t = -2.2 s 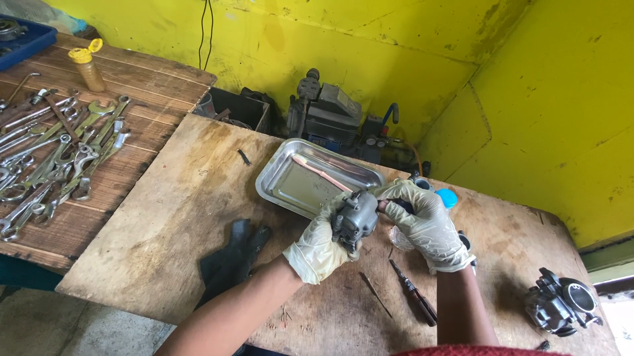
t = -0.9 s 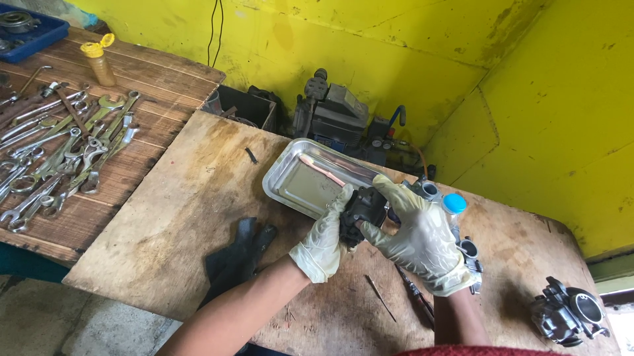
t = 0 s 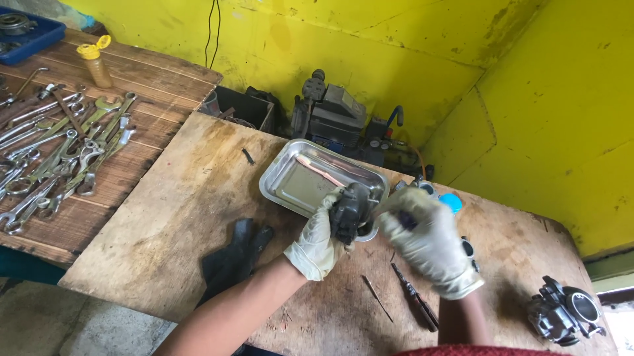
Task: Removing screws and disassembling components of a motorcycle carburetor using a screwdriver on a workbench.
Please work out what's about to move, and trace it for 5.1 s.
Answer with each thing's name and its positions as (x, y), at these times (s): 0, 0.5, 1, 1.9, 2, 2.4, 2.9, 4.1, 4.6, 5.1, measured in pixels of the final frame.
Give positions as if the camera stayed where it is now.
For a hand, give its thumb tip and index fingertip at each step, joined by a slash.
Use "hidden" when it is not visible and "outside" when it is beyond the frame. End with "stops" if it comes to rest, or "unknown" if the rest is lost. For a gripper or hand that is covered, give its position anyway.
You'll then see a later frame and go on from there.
carburetor body with red floats: (346, 220) (338, 211) (338, 211) (352, 228) (353, 228) (353, 227) (354, 228) (357, 233) (355, 228) (354, 222)
purple and red handled screwdriver: (406, 221) (373, 223) (389, 218) (435, 206) (436, 205) (418, 203) (420, 201) (436, 205) (390, 208) (387, 209)
grey metal float bowl cover: (354, 201) (343, 192) (341, 191) (361, 210) (362, 210) (362, 210) (363, 209) (367, 216) (366, 208) (363, 205)
left hand: (344, 174)/(349, 202) (334, 180)/(350, 193) (325, 176)/(341, 194) (345, 203)/(354, 199) (345, 203)/(360, 197) (346, 202)/(355, 197) (345, 202)/(359, 198) (349, 205)/(365, 202) (339, 205)/(356, 211) (335, 205)/(356, 216)
right hand: (374, 219)/(372, 210) (347, 212)/(357, 211) (354, 212)/(355, 214) (479, 200)/(468, 181) (478, 199)/(473, 182) (440, 187)/(460, 168) (456, 191)/(445, 165) (487, 196)/(471, 165) (354, 223)/(361, 182) (351, 222)/(355, 182)

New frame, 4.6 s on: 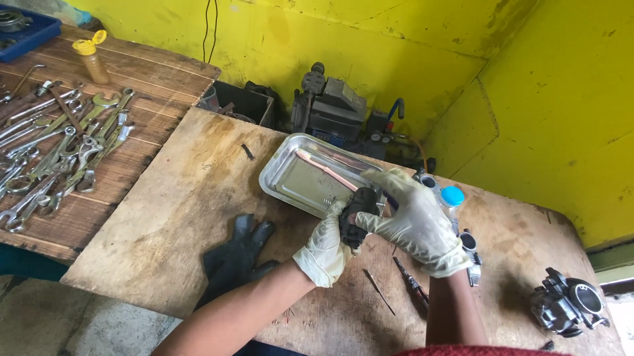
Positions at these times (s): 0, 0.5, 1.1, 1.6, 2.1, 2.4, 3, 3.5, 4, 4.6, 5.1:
purple and red handled screwdriver: (390, 202) (388, 203) (385, 203) (391, 205) (389, 206) (392, 206) (463, 206) (447, 202) (425, 197) (435, 196) (455, 199)
left hand: (340, 199)/(357, 205) (336, 200)/(356, 210) (324, 196)/(348, 211) (332, 179)/(361, 203) (345, 170)/(359, 193) (343, 181)/(354, 199) (353, 197)/(369, 193) (357, 199)/(365, 196) (358, 197)/(372, 196) (358, 198)/(373, 197) (360, 197)/(361, 205)
right hand: (354, 217)/(361, 175) (351, 216)/(355, 176) (347, 209)/(346, 167) (358, 210)/(356, 170) (356, 213)/(356, 172) (359, 214)/(354, 171) (526, 197)/(512, 186) (503, 189)/(482, 180) (468, 184)/(465, 155) (480, 183)/(474, 152) (524, 180)/(513, 166)

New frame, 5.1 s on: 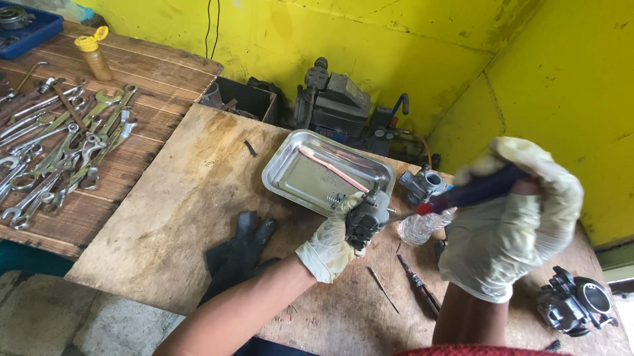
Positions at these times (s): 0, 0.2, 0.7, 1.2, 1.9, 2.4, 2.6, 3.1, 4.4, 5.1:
carburetor body with red floats: (362, 225) (361, 225) (354, 216) (352, 206) (314, 174) (311, 170) (315, 170) (317, 174) (334, 187) (341, 187)
purple and red handled screwdriver: (459, 197) (452, 202) (390, 199) (413, 179) hidden hidden hidden hidden (398, 236) (381, 213)
grey metal float bowl cover: (374, 208) (373, 207) (367, 197) (383, 169) (356, 181) hidden hidden hidden hidden hidden
left hand: (362, 194)/(363, 202) (360, 195)/(376, 192) (346, 174)/(353, 200) (336, 170)/(351, 193) (283, 138)/(312, 153) (278, 140)/(307, 153) (285, 143)/(307, 158) (288, 143)/(313, 154) (311, 150)/(338, 171) (321, 156)/(346, 175)
right hand: (531, 177)/(520, 162) (500, 175)/(490, 163) (353, 212)/(358, 179) (374, 176)/(393, 152) (344, 188)/(358, 171) (331, 182)/(336, 171) (333, 186)/(339, 177) (345, 185)/(339, 174) (414, 215)/(401, 197) (377, 228)/(382, 202)

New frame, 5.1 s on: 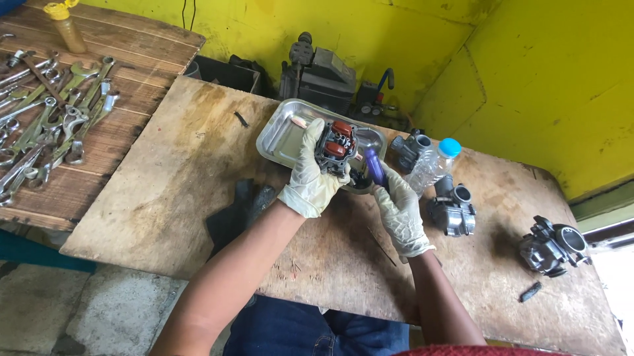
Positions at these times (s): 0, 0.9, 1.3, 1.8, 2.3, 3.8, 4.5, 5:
purple and red handled screwdriver: (376, 170) (381, 186) (370, 204) (335, 237) (336, 237) (330, 223) (347, 219) (343, 224)
right hand: (375, 182)/(378, 158) (379, 211)/(380, 189) (376, 224)/(377, 197) (352, 253)/(355, 218) (385, 257)/(380, 253) (344, 221)/(342, 216) (367, 209)/(364, 203) (354, 217)/(350, 211)

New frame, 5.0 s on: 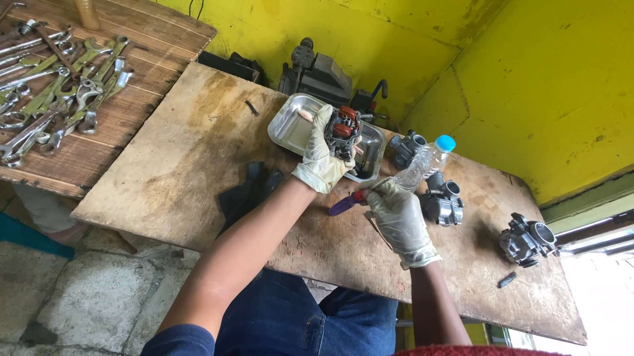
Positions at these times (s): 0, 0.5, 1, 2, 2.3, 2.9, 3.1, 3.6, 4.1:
carburetor body with red floats: (343, 131) (343, 129) (344, 132) (358, 139) (360, 141) (360, 142) (361, 142) stops
purple and red handled screwdriver: (352, 201) (350, 196) (344, 201) (456, 186) (448, 184) (445, 188) (446, 188) stops
left hand: (325, 98)/(352, 118) (326, 100)/(349, 118) (329, 97)/(351, 118) (357, 108)/(363, 124) (356, 121)/(361, 121) (364, 124)/(365, 125) (367, 127)/(365, 128) (373, 133)/(372, 128) (374, 134)/(374, 130)
right hand: (363, 194)/(359, 188) (357, 185)/(353, 180) (336, 200)/(340, 191) (461, 192)/(482, 190) (460, 197)/(480, 189) (460, 199)/(476, 195) (461, 197)/(478, 193) (463, 201)/(482, 197) (467, 199)/(480, 198)

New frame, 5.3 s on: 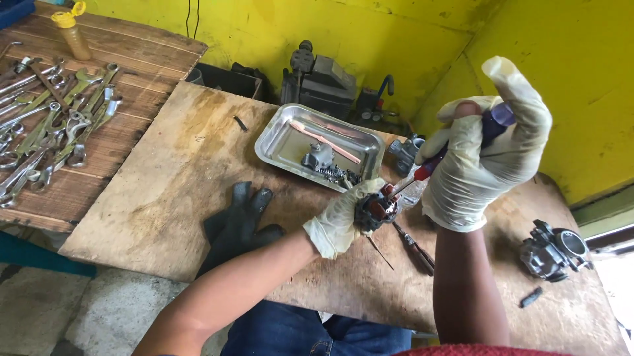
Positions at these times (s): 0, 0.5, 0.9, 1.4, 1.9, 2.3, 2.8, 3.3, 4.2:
carburetor body with red floats: (375, 210) (374, 210) (375, 216) (380, 224) (362, 192) (337, 159) (331, 157) stops
purple and red handled screwdriver: (436, 161) (423, 154) (424, 160) (462, 156) (457, 140) (379, 160) (373, 164) stops
left hand: (377, 182)/(385, 185) (371, 185)/(379, 191) (374, 189)/(382, 201) (383, 196)/(391, 208) (357, 154)/(370, 174) (332, 130)/(325, 133) (339, 149)/(330, 147) (341, 140)/(333, 137) (339, 137)/(333, 137)
right hand: (471, 99)/(499, 84) (445, 96)/(460, 81) (453, 111)/(429, 117) (508, 111)/(490, 116) (420, 139)/(427, 127) (356, 153)/(356, 150) (354, 158)/(355, 160) (351, 163)/(357, 156) (358, 165)/(356, 155)

